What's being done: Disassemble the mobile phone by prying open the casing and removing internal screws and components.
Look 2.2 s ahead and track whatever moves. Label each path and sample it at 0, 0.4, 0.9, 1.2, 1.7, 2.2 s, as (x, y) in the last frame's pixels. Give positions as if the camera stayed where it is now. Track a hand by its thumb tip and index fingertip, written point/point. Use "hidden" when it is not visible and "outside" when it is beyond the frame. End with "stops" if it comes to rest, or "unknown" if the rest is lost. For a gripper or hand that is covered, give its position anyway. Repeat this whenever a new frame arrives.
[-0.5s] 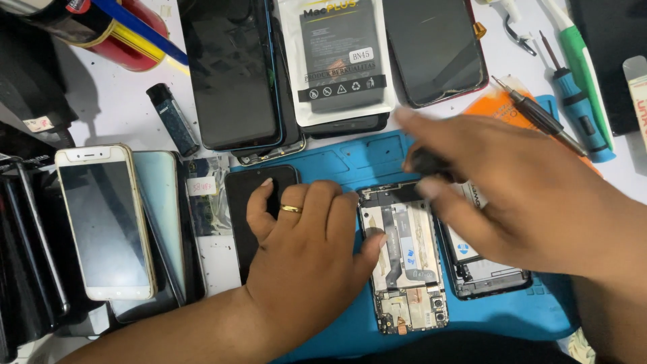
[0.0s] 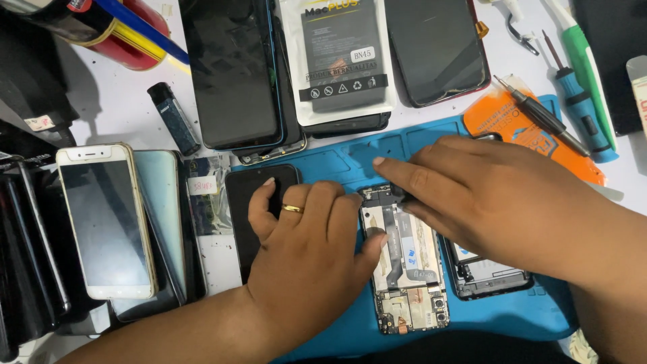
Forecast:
black precision screwdriver: (401, 192) (399, 193) (397, 197) (399, 196) (407, 187) (525, 167)
small black phone speaker cover: (384, 195) (384, 195) (384, 195) (382, 195) (385, 192) (454, 171)
left hand: (382, 233)/(350, 214) (383, 237)/(350, 215) (382, 239)/(349, 212) (383, 237)/(350, 204) (381, 234)/(354, 200) (373, 240)/(349, 191)
right hand: (411, 215)/(382, 164) (410, 211)/(386, 168) (412, 207)/(395, 177) (411, 205)/(392, 177) (413, 206)/(403, 175) (527, 180)/(524, 170)

